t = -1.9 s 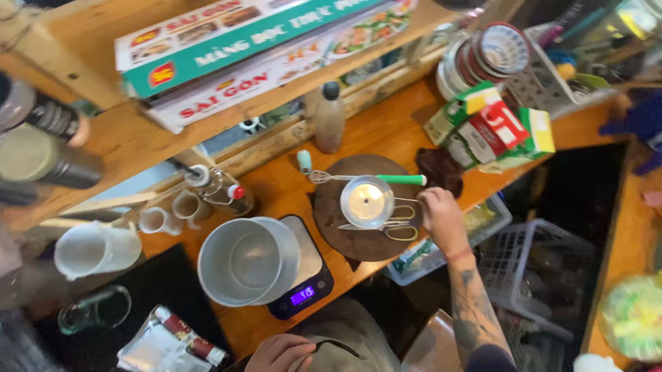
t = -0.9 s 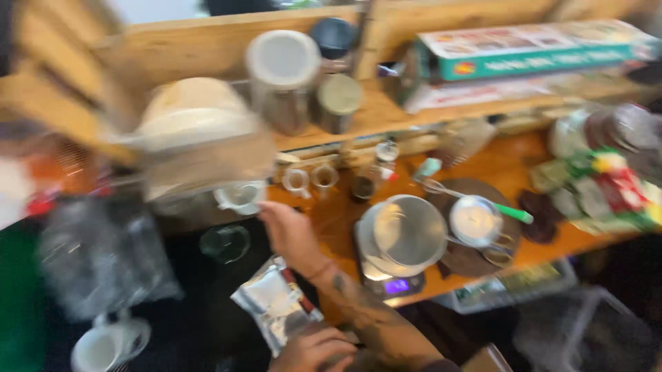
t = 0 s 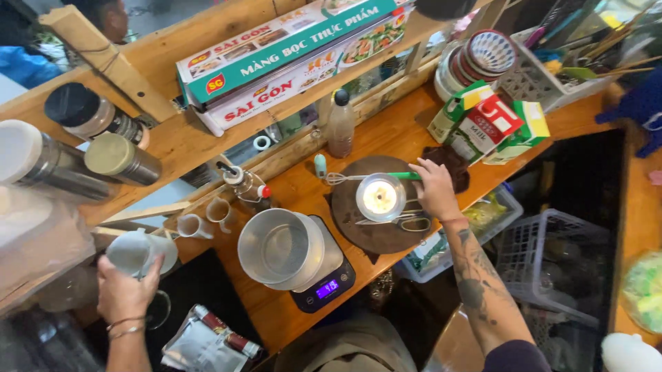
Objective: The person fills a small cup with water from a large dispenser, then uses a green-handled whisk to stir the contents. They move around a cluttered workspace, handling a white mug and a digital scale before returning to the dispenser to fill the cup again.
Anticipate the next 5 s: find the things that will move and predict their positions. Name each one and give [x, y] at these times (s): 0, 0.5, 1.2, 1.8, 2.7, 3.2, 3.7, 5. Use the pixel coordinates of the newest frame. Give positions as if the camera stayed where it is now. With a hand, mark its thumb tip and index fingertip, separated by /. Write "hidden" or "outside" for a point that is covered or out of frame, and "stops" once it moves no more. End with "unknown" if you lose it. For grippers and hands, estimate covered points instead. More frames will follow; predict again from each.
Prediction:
small translucent measuring cup: [139, 253] [129, 287] outside outside outside outside outside outside
green whisk handle with clear tube: [391, 176] [447, 183] outside outside outside outside outside outside
white whisk head: [334, 179] [384, 149] outside outside outside outside outside outside
long metal spoon: hidden [129, 319] outside outside outside outside outside outside
left hand: [162, 256]/[107, 260] [162, 290]/[93, 285] outside outside outside outside outside outside
right hand: [415, 182]/[408, 165] [474, 201]/[471, 184] outside outside outside outside outside outside

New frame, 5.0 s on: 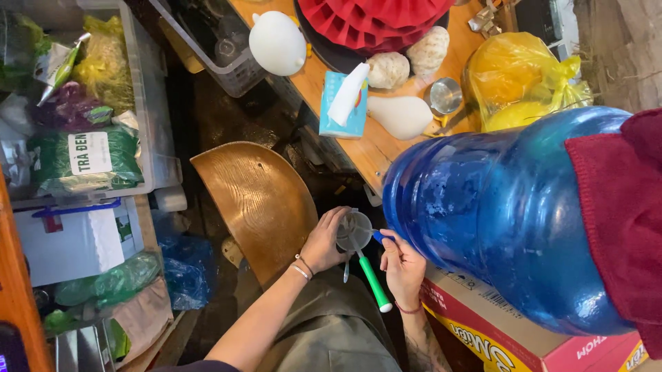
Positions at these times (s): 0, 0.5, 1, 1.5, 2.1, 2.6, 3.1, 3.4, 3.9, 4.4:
small translucent measuring cup: [352, 230] [353, 231] [357, 230] [357, 234] [286, 239] [272, 228] [268, 224] stops
green whisk handle with clear tube: [366, 266] [369, 265] [370, 263] [366, 269] [323, 288] [309, 293] [356, 369] outside outside outside
white whisk head: [349, 225] [350, 226] hidden hidden [287, 237] [270, 230] [366, 280] [379, 322] [392, 321] [413, 344]
long metal spoon: [348, 260] [349, 263] [352, 265] [351, 268] [280, 276] [260, 248] [265, 252] stops
left hand: [351, 257]/[351, 209] [352, 256]/[350, 208] [354, 256]/[352, 208] [351, 260]/[352, 211] [290, 254]/[280, 218] [272, 248]/[253, 205] [347, 295]/[359, 284] [385, 326]/[400, 325] [401, 314]/[399, 323] [414, 323]/[418, 334]
right hand: [386, 240]/[379, 232] [388, 238]/[380, 231] [391, 234]/[384, 231] [394, 245]/[390, 232] [313, 276]/[314, 290] [303, 280]/[301, 299] [360, 360]/[345, 359] outside outside outside

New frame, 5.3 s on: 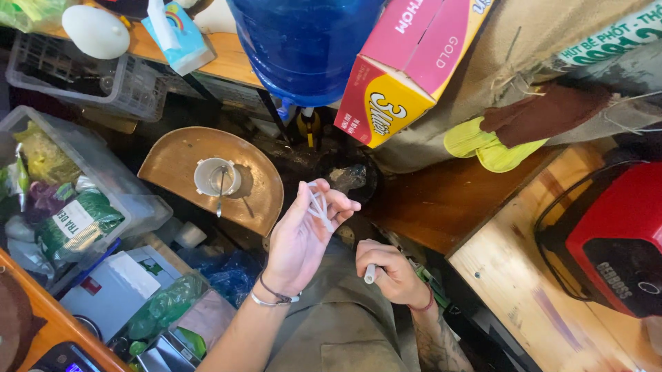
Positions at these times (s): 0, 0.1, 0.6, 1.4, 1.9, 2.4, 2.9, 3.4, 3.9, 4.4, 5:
green whisk handle with clear tube: [370, 274] [368, 273] [356, 233] [293, 152] [289, 140] [290, 139] [289, 139] [318, 170] [285, 196] [235, 272] outside
white whisk head: [319, 207] [316, 206] [296, 184] [260, 100] [267, 105] [267, 104] [268, 106] [234, 165] [228, 215] [259, 342] outside
left hand: [301, 188]/[330, 190] [298, 186]/[326, 190] [290, 172]/[305, 171] [279, 104]/[271, 97] [274, 103]/[274, 103] [278, 103]/[274, 102] [276, 104]/[275, 104] [251, 162]/[246, 160] [242, 207]/[243, 206] [258, 327]/[257, 325] outside
right hand: [372, 270]/[361, 277] [370, 269]/[357, 276] [356, 237]/[352, 252] [292, 157]/[285, 158] [290, 145]/[282, 144] [287, 143]/[280, 141] [288, 144]/[280, 142] [317, 158]/[304, 154] [287, 172]/[265, 171] [217, 262]/[205, 272] outside

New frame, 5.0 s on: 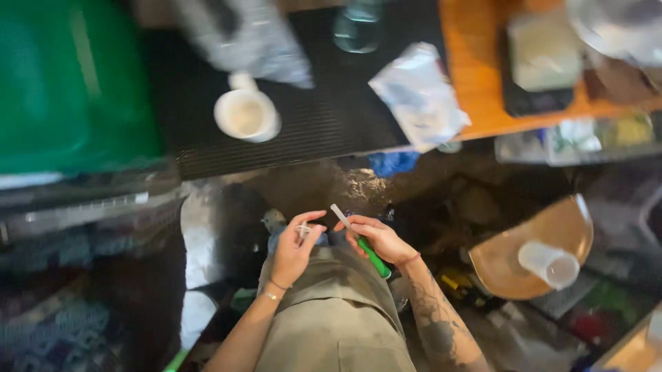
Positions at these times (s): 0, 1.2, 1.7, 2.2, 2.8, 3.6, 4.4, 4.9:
green whisk handle with clear tube: [362, 242] [254, 204] [252, 205] [246, 197] [201, 225] [193, 247] [199, 299] [326, 336]
white whisk head: [303, 230] [206, 262] [217, 206] [205, 197] [151, 224] [75, 259] [34, 267] [178, 284]
left hand: [321, 227]/[321, 212] [211, 253]/[208, 248] [223, 208]/[213, 192] [211, 200]/[205, 179] [161, 221]/[146, 203] [88, 250]/[75, 234] [70, 260]/[67, 246] [222, 289]/[215, 290]
right hand: [352, 226]/[341, 227] [238, 194]/[238, 195] [236, 194]/[234, 196] [230, 187]/[229, 192] [187, 213]/[183, 216] [183, 230]/[177, 218] [175, 268]/[184, 261] [307, 315]/[295, 289]

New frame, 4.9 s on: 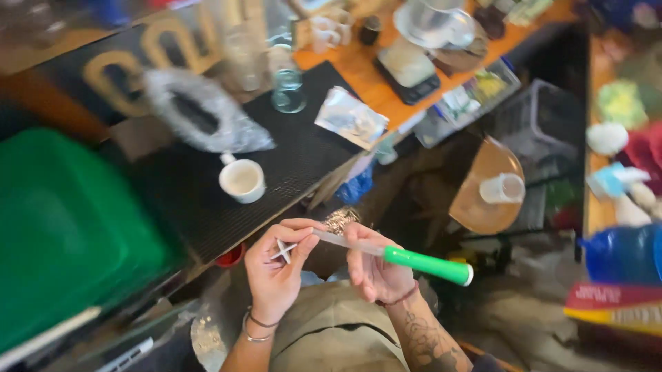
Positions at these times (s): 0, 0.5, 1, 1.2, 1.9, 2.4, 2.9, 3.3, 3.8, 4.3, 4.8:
green whisk handle with clear tube: [391, 254] [491, 266] [418, 213] [347, 233] [224, 283] [229, 251] [242, 258] [260, 256] [243, 213] stops
white whisk head: [283, 250] [415, 233] [301, 255] [252, 306] [212, 344] [239, 306] [234, 334] [231, 301] [237, 303] [239, 274] [235, 277]
thin twisted metal rod: hidden hidden hidden hidden [203, 322] [227, 292] [227, 309] [230, 283] [227, 270] [225, 259] [223, 251]
left hand: [313, 238]/[308, 242] [436, 230]/[433, 232] [316, 239]/[320, 241] [262, 286]/[270, 286] [208, 322]/[201, 320] [234, 288]/[228, 286] [230, 314]/[224, 313] [231, 298]/[232, 295] [234, 295]/[232, 295] [243, 274]/[240, 272] [233, 252]/[237, 251]
right hand: [371, 247]/[352, 242] [451, 237]/[435, 223] [370, 214]/[356, 217] [300, 248]/[291, 251] [208, 315]/[207, 317] [223, 284]/[219, 290] [233, 287]/[229, 293] [244, 266]/[241, 266] [232, 224]/[228, 226] [234, 222]/[233, 223] [236, 223]/[235, 222]

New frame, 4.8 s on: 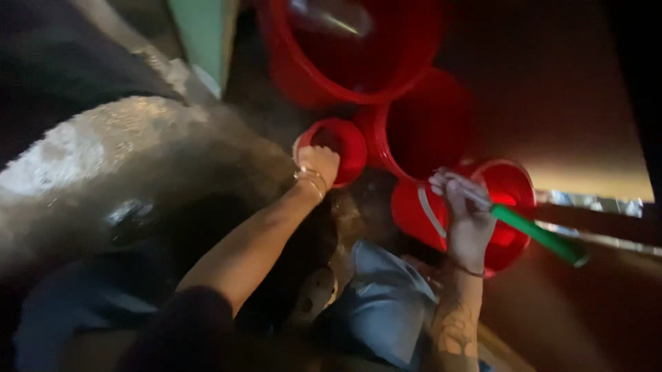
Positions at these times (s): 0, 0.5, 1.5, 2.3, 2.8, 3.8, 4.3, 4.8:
green whisk handle with clear tube: [500, 212] [511, 233] hidden hidden hidden [529, 172] [451, 177] outside
white whisk head: [303, 192] [302, 186] [214, 161] [208, 170] [213, 178] [227, 180] [216, 213] outside
thin twisted metal rod: [326, 139] [340, 151] [288, 109] [288, 128] [284, 134] [295, 138] [276, 152] [210, 326]
left hand: [327, 161]/[326, 166] [313, 186]/[293, 207] [256, 162]/[249, 166] [251, 165]/[245, 170] [253, 175]/[241, 191] [264, 180]/[247, 186] [250, 208]/[245, 221] outside
right hand: [449, 181]/[448, 179] [488, 212]/[483, 221] [462, 206]/[460, 206] [507, 207]/[510, 202] [492, 152]/[474, 157] [508, 165]/[499, 160] [466, 164]/[427, 156] outside

